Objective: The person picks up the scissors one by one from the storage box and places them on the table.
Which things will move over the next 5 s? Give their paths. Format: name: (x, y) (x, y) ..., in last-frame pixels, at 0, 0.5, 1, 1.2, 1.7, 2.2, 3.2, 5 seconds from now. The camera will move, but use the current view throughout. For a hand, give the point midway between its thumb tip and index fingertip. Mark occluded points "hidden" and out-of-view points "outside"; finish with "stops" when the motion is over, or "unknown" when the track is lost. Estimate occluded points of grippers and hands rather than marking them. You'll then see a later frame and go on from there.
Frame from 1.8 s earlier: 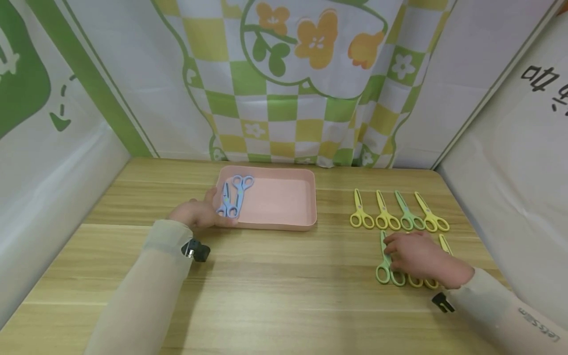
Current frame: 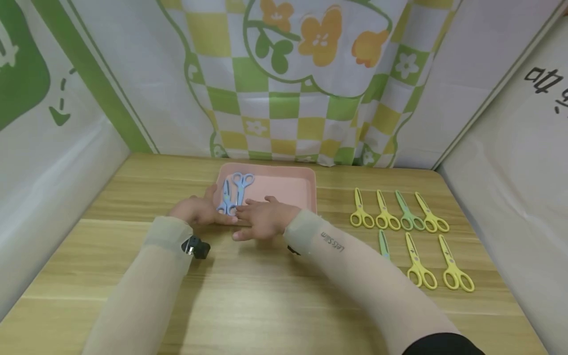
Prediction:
blue plastic scissors: (227, 200) (236, 203) (241, 204) (242, 204) (248, 205) (251, 204) (261, 200) (336, 241)
right hand: (227, 222) (236, 219) (260, 190) (255, 199) (263, 205) (266, 203) (272, 200) (343, 241)

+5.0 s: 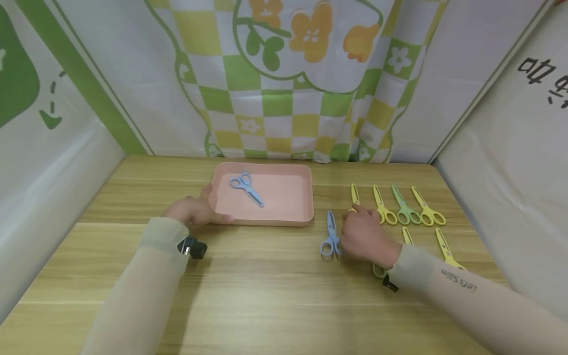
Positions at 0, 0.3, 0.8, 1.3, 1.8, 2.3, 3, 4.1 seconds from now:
blue plastic scissors: (332, 238) (333, 247) (334, 249) (347, 258) (353, 258) (353, 257) (345, 265) (345, 265)
blue plastic scissors: (248, 189) (248, 189) (248, 189) (248, 189) (248, 189) (248, 189) (248, 189) (262, 195)
right hand: (339, 237) (339, 251) (328, 249) (341, 257) (346, 255) (346, 252) (256, 211) (264, 208)

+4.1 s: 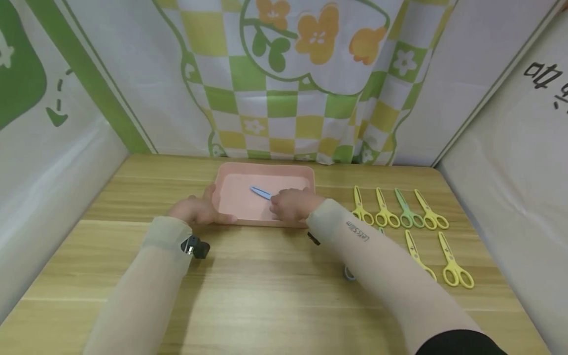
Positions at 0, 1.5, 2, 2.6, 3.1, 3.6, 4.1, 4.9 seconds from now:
blue plastic scissors: (266, 195) (275, 198) (283, 189) (335, 186) (331, 227) (324, 249) (322, 252) (324, 256)
right hand: (267, 209) (283, 195) (295, 185) (347, 187) (338, 225) (332, 247) (324, 246) (320, 258)

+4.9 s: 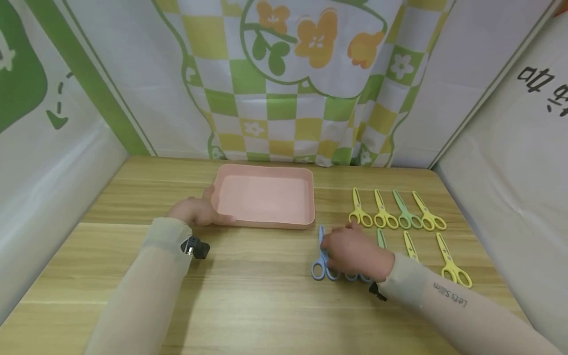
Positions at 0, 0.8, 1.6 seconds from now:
right hand: (320, 259) (320, 238) (341, 206)

